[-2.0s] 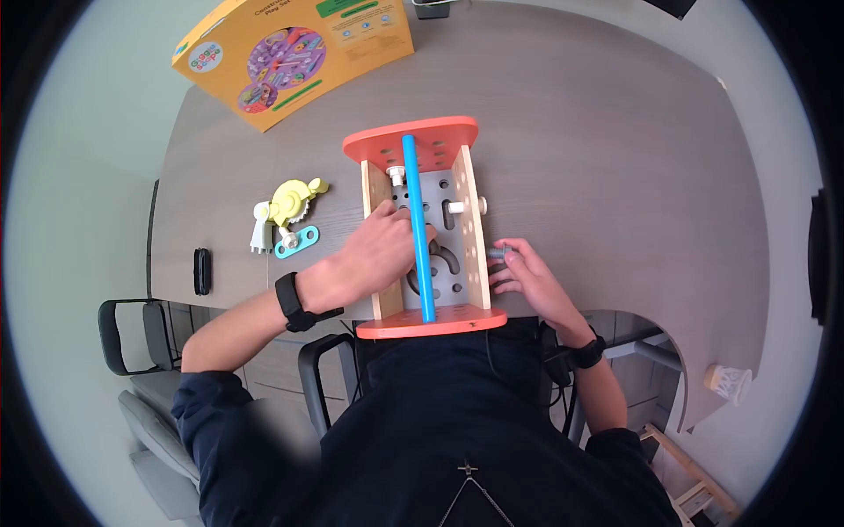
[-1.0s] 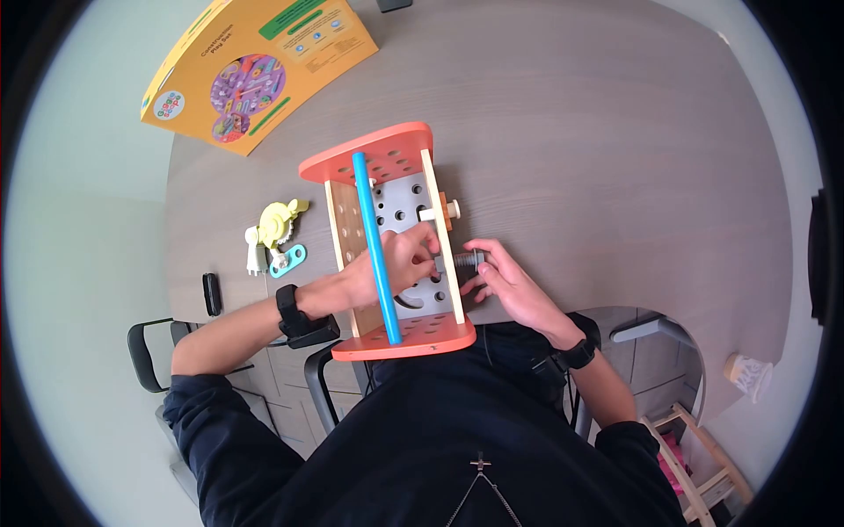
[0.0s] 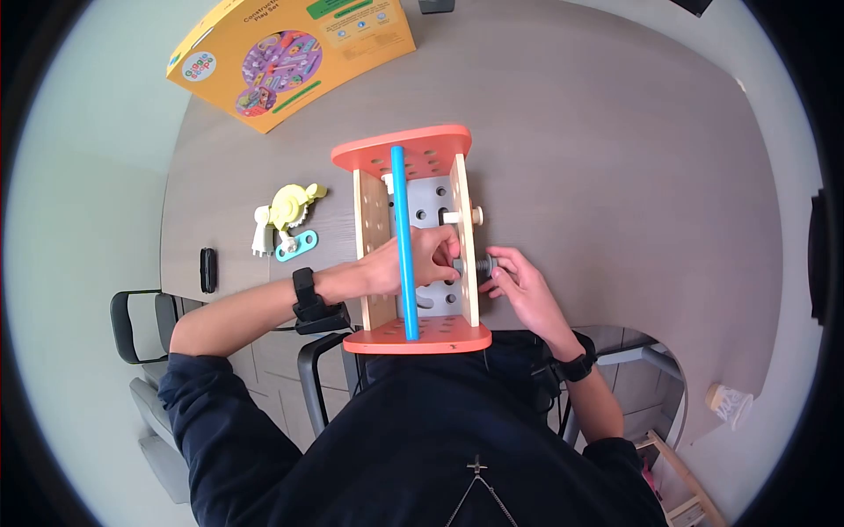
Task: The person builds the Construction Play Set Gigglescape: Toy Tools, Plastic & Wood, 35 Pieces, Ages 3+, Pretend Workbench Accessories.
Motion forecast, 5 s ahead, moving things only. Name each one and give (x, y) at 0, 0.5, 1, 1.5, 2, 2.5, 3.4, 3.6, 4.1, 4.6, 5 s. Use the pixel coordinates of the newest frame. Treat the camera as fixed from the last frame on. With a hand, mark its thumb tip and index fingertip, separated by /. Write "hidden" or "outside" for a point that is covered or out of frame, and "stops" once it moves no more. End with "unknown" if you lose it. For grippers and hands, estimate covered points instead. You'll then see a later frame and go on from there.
wooden toy workbench with red ends: (413, 241) (409, 241) (398, 242) (391, 242) stops
gray toy bolt: (485, 266) (483, 265) (473, 268) stops
gray toy nut: (458, 266) (456, 265) (446, 267) stops
left hand: (455, 275)/(444, 260) (454, 277)/(442, 265) (445, 281)/(438, 264) stops
right hand: (494, 270)/(486, 252) (492, 271)/(486, 256) (483, 261)/(481, 269) (482, 268)/(480, 260) (485, 270)/(485, 258) (480, 263)/(479, 261) (476, 266)/(476, 257) (476, 266)/(472, 260) (473, 265)/(472, 262) (476, 265)/(477, 264) (478, 259)/(477, 259)

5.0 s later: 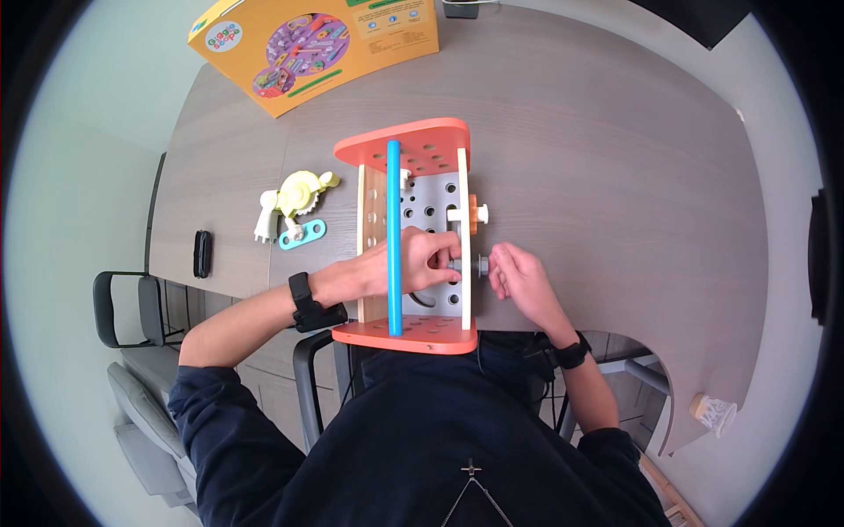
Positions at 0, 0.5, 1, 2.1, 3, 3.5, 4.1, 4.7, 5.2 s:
wooden toy workbench with red ends: (413, 236) (413, 236) (413, 236) (413, 236) (413, 236) (417, 236) (414, 236) (431, 178) (412, 216)
gray toy bolt: (481, 266) (481, 265) (481, 264) (481, 264) hidden hidden hidden hidden (454, 257)
left hand: (457, 278)/(448, 260) (458, 278)/(450, 259) (458, 276)/(453, 255) (458, 280)/(452, 257) (459, 279)/(453, 258) (460, 279)/(454, 256) (457, 274)/(455, 250) (355, 236)/(365, 208) (318, 264)/(319, 235)
right hand: (491, 260)/(488, 260) (491, 256)/(489, 264) (489, 256)/(488, 282) (485, 262)/(482, 259) (476, 254)/(476, 259) (478, 244)/(481, 269) (455, 286)/(469, 241) (499, 247)/(450, 196) (478, 255)/(428, 244)

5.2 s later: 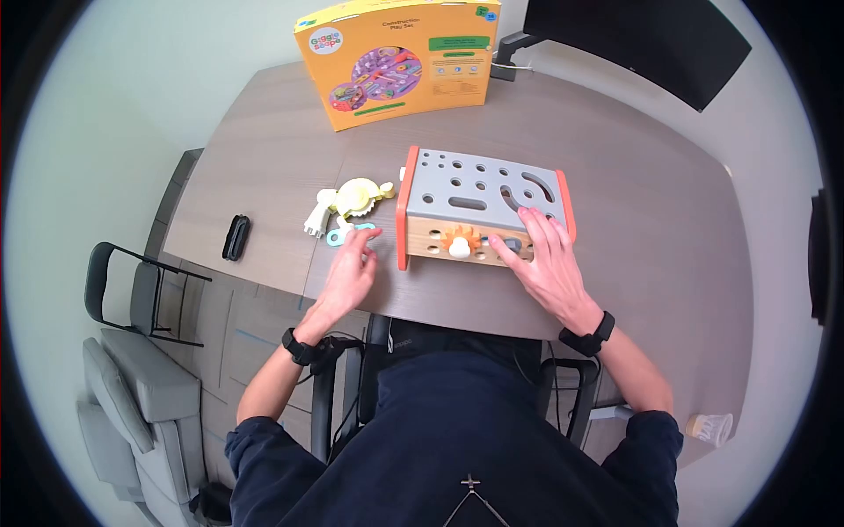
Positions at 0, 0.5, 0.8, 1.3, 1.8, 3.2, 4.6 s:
gray toy bolt: (512, 245) (499, 261) stops
white toy bolt: (343, 228) (372, 198) (400, 170) (553, 223) (543, 219) (541, 223) (540, 226)
left hand: (371, 257)/(377, 232) (350, 235)/(349, 221) (405, 185)/(398, 167) (559, 227)/(538, 217) (551, 229)/(529, 217) (539, 234)/(544, 183) (529, 241)/(531, 168)
right hand: (523, 254)/(491, 235) (504, 266)/(475, 250) (559, 252)/(553, 228) (577, 229)/(561, 219) (560, 228)/(547, 215) (540, 229)/(535, 211) (536, 228)/(542, 220)

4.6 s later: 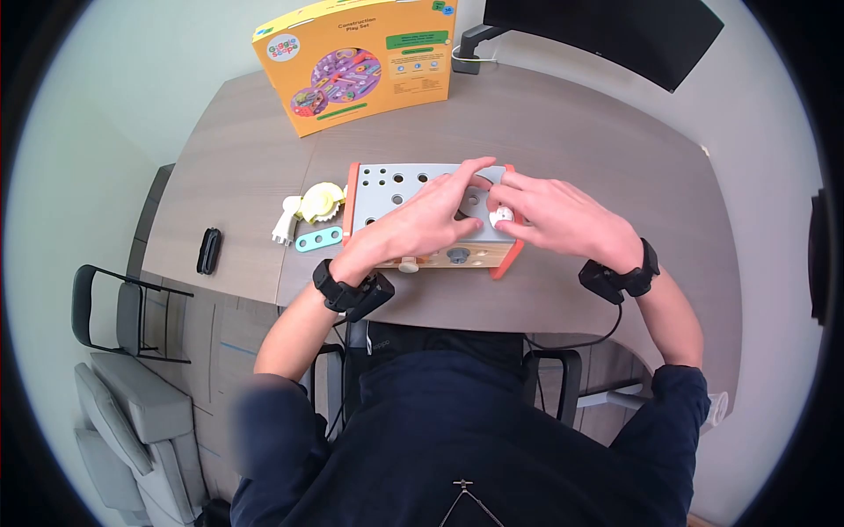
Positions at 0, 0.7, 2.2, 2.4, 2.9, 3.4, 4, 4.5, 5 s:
wooden toy workbench with red ends: (433, 216) (432, 217) (432, 215) (431, 217) (431, 216) (437, 212) (444, 205) stops
left hand: (491, 233)/(489, 159) (498, 232)/(511, 165) (494, 235)/(507, 158) (492, 233)/(505, 159) (489, 230)/(506, 165) (495, 239)/(512, 174) (501, 232)/(514, 163) (499, 232)/(526, 184) (289, 209)/(296, 175)
right hand: (495, 220)/(502, 211) (505, 212)/(516, 200) (497, 214)/(503, 212) (514, 215)/(525, 214) (504, 224)/(526, 222) (498, 215)/(518, 209) (511, 217)/(513, 195) (505, 212)/(524, 207) (504, 209)/(522, 206)

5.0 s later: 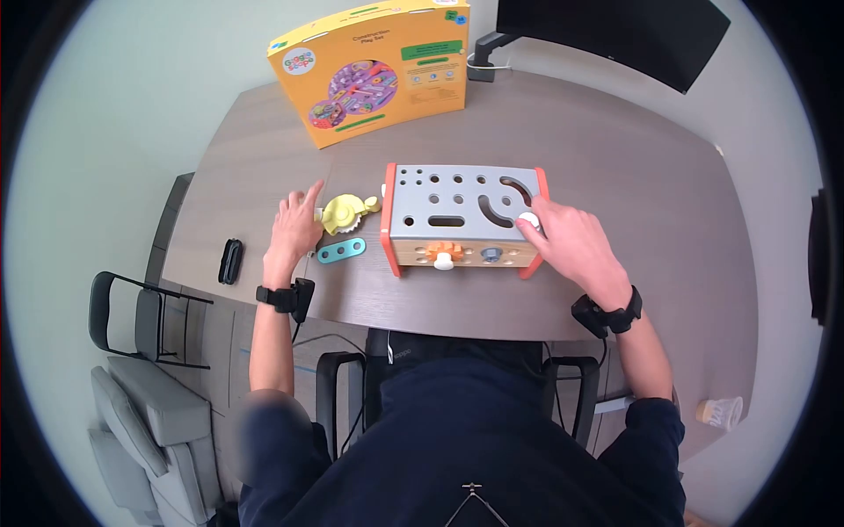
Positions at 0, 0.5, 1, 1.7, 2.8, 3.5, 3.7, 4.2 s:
yellow toy circular saw: (340, 215) (325, 123) (411, 141) (405, 176) (406, 172) (405, 173) (405, 174) (408, 195)
teal three-hole strip: (342, 250) (342, 250) (342, 250) (342, 250) (389, 211) (405, 220) stops
left hand: (311, 221)/(316, 188) (337, 149)/(332, 139) (412, 151)/(413, 118) (417, 170)/(414, 130) (386, 221)/(373, 163) (402, 234)/(384, 154) (401, 235)/(382, 153) (376, 225)/(338, 142)
right hand: (524, 221)/(541, 217) (522, 215)/(547, 217) (456, 119)/(447, 116) (462, 166)/(412, 137) (468, 170)/(460, 157) (394, 126)/(403, 136) (391, 127)/(403, 139) (386, 183)/(405, 138)

